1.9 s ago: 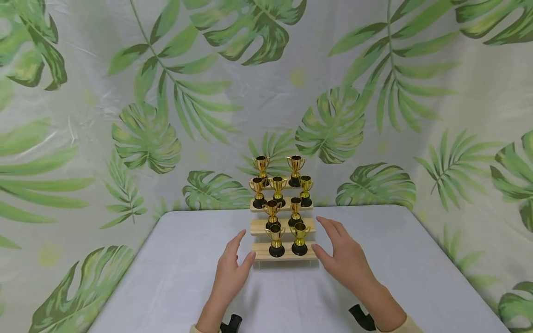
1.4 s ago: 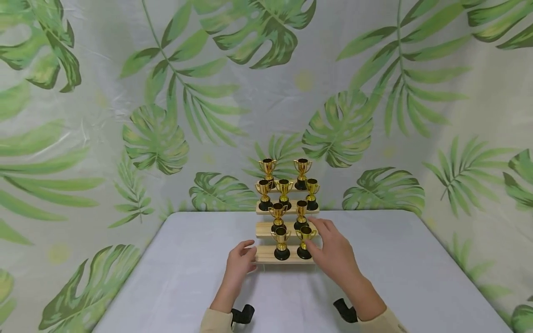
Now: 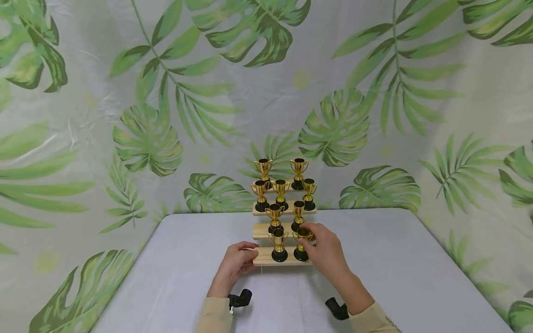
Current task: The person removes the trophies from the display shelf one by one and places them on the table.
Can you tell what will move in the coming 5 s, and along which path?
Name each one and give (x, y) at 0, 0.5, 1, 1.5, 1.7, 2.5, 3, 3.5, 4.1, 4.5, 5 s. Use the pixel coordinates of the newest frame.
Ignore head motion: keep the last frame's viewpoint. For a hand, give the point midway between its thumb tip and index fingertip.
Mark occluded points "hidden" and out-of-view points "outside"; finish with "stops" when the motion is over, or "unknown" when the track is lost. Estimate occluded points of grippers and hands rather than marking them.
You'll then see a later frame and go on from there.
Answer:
small gold trophy with black base: (302, 245) (304, 243) (310, 237) (319, 231) (322, 230) (332, 228) (332, 233) (331, 237) (331, 242) stops
right hand: (302, 232) (304, 230) (310, 226) (319, 221) (323, 219) (333, 217) (334, 221) (333, 225) (332, 229) stops

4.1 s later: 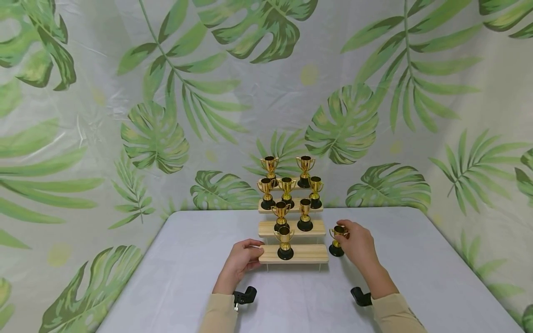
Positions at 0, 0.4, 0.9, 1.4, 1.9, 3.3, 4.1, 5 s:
right hand: (339, 228) (339, 230) (341, 228) (342, 224) (341, 218) (297, 233) (285, 232) (287, 230)

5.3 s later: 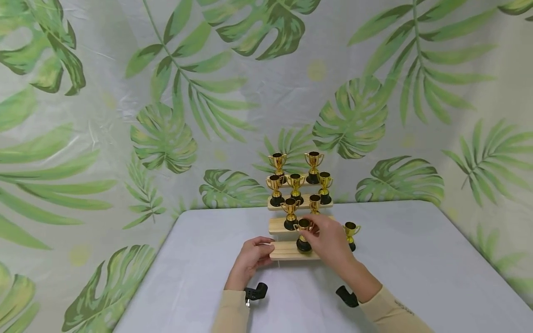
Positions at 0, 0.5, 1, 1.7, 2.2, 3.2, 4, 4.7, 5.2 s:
small gold trophy with black base: (304, 236) (312, 234) (325, 232) (351, 236) (355, 245) (353, 252) stops
right hand: (304, 225) (313, 222) (326, 220) (353, 224) (357, 232) (354, 239) (355, 240) (357, 235) (350, 222)

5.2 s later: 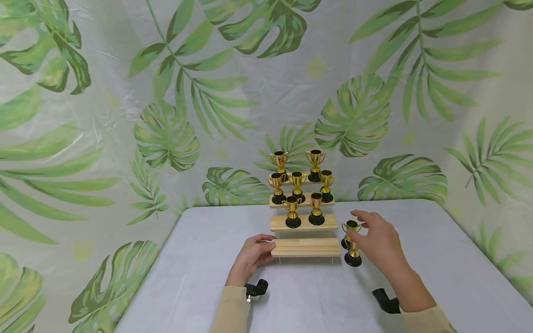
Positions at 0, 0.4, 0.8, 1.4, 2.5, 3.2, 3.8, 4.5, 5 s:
small gold trophy with black base: (316, 209) (316, 209) (316, 209) (316, 209) (317, 212) (323, 208) (341, 202) (364, 204) (375, 211)
right hand: (351, 221) (341, 211) (327, 201) (318, 195) (316, 200) (323, 197) (342, 190) (366, 191) (376, 198)

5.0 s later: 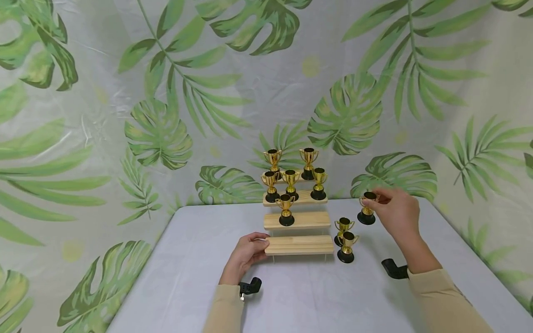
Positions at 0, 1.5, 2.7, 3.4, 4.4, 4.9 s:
small gold trophy with black base: (367, 208) (365, 228) (366, 231) stops
right hand: (368, 196) (368, 216) (367, 220) (372, 215) (359, 205) (342, 203)

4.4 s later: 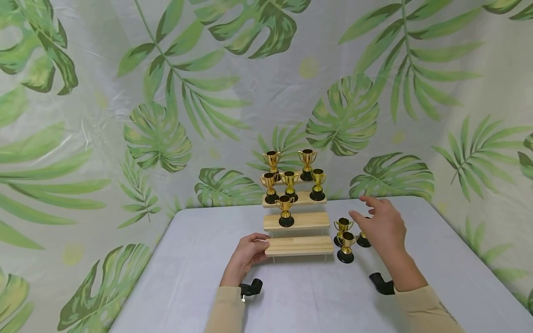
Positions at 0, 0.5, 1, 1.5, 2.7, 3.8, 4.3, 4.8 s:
small gold trophy with black base: (286, 211) (286, 211) (286, 211) (286, 211) (285, 212) (290, 208) (296, 205) (305, 201)
right hand: (357, 204) (340, 203) (317, 201) (299, 200) (283, 199) (289, 196) (295, 193) (304, 190)

